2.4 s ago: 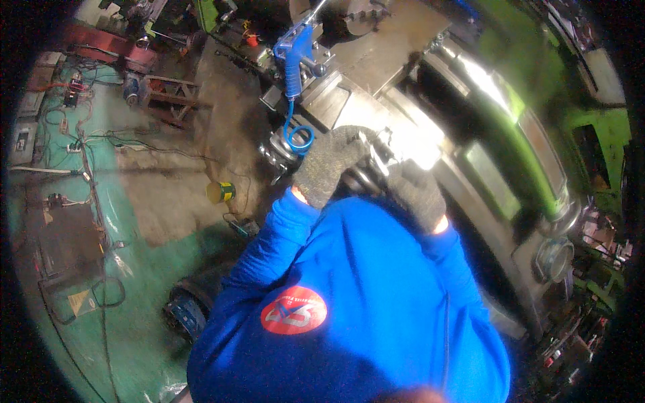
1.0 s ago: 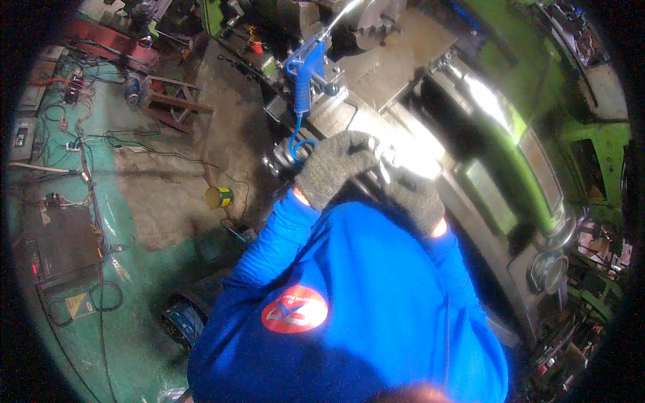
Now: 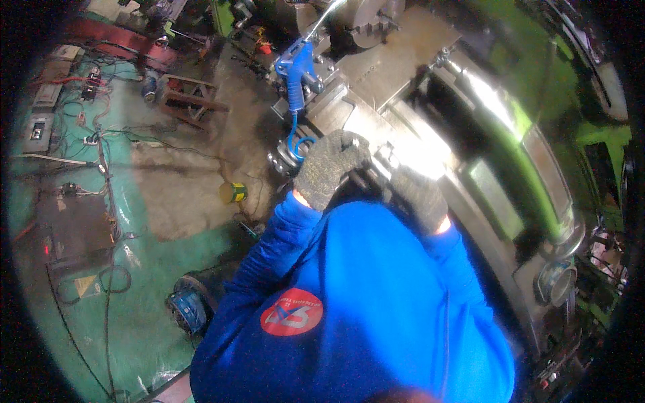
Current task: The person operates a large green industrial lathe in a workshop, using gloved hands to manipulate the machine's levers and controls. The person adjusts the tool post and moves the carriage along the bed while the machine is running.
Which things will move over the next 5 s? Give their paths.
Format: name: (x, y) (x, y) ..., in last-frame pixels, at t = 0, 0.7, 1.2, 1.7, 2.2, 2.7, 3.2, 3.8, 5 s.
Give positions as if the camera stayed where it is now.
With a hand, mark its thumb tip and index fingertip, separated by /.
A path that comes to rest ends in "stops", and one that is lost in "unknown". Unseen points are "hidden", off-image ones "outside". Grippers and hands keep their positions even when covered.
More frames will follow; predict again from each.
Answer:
steel drill bit: (356, 144) hidden hidden hidden (373, 110) (399, 88) (409, 66) (405, 46) (432, 88)
left hand: (361, 150)/(365, 146) (356, 174)/(363, 164) (371, 180)/(374, 168) (382, 186)/(389, 169) (391, 142)/(389, 123) (391, 87)/(400, 81) (400, 63)/(408, 58) (417, 67)/(412, 49) (428, 93)/(424, 73)
right hand: (390, 190)/(386, 182) (398, 190)/(392, 194) (398, 193)/(392, 187) (404, 183)/(402, 177) (483, 164)/(483, 161) (544, 254)/(546, 252) (580, 248)/(578, 255) (584, 253)/(581, 232) (579, 238)/(580, 236)

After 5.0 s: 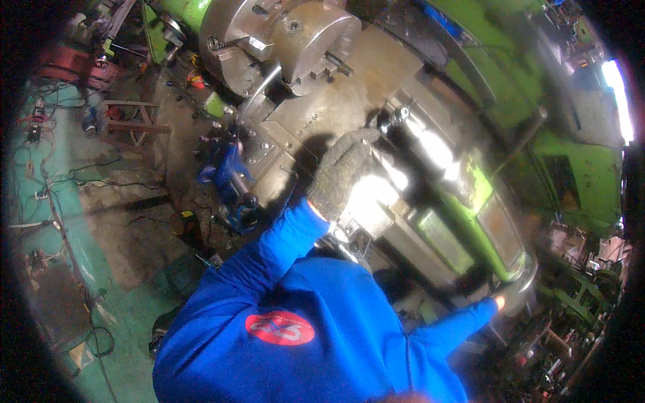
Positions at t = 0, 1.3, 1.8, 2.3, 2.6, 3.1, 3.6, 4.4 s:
steel drill bit: (384, 163) (383, 162) (379, 159) (377, 157) (374, 153) (370, 142) (367, 113) (378, 97)
left hand: (379, 171)/(375, 141) (371, 153)/(376, 140) (366, 149)/(370, 138) (364, 144)/(368, 136) (362, 142)/(367, 132) (363, 141)/(364, 130) (359, 112)/(358, 102) (368, 89)/(362, 81)

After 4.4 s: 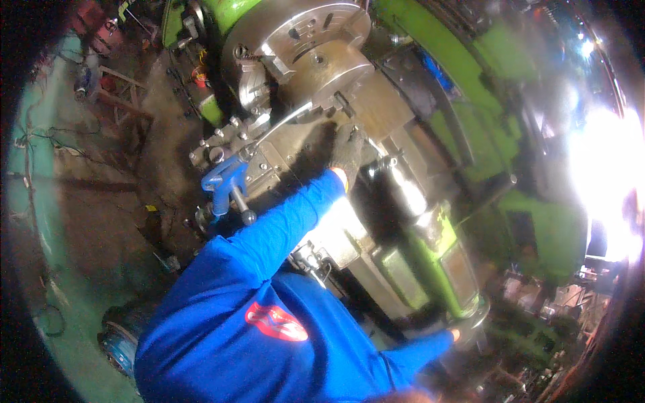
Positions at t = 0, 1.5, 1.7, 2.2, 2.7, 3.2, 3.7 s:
steel drill bit: (371, 141) (373, 145) (369, 160) (294, 278) (144, 278) hidden hidden
left hand: (364, 132)/(360, 123) (357, 134)/(364, 122) (373, 180)/(375, 158) (283, 271)/(292, 251) (144, 286)/(135, 261) (115, 273)/(113, 263) (90, 242)/(93, 241)
right hand: (488, 306)/(487, 297) (489, 308)/(485, 303) (487, 304)/(494, 306) (312, 282)/(317, 266) (184, 273)/(181, 259) (119, 257)/(120, 255) (89, 223)/(91, 227)

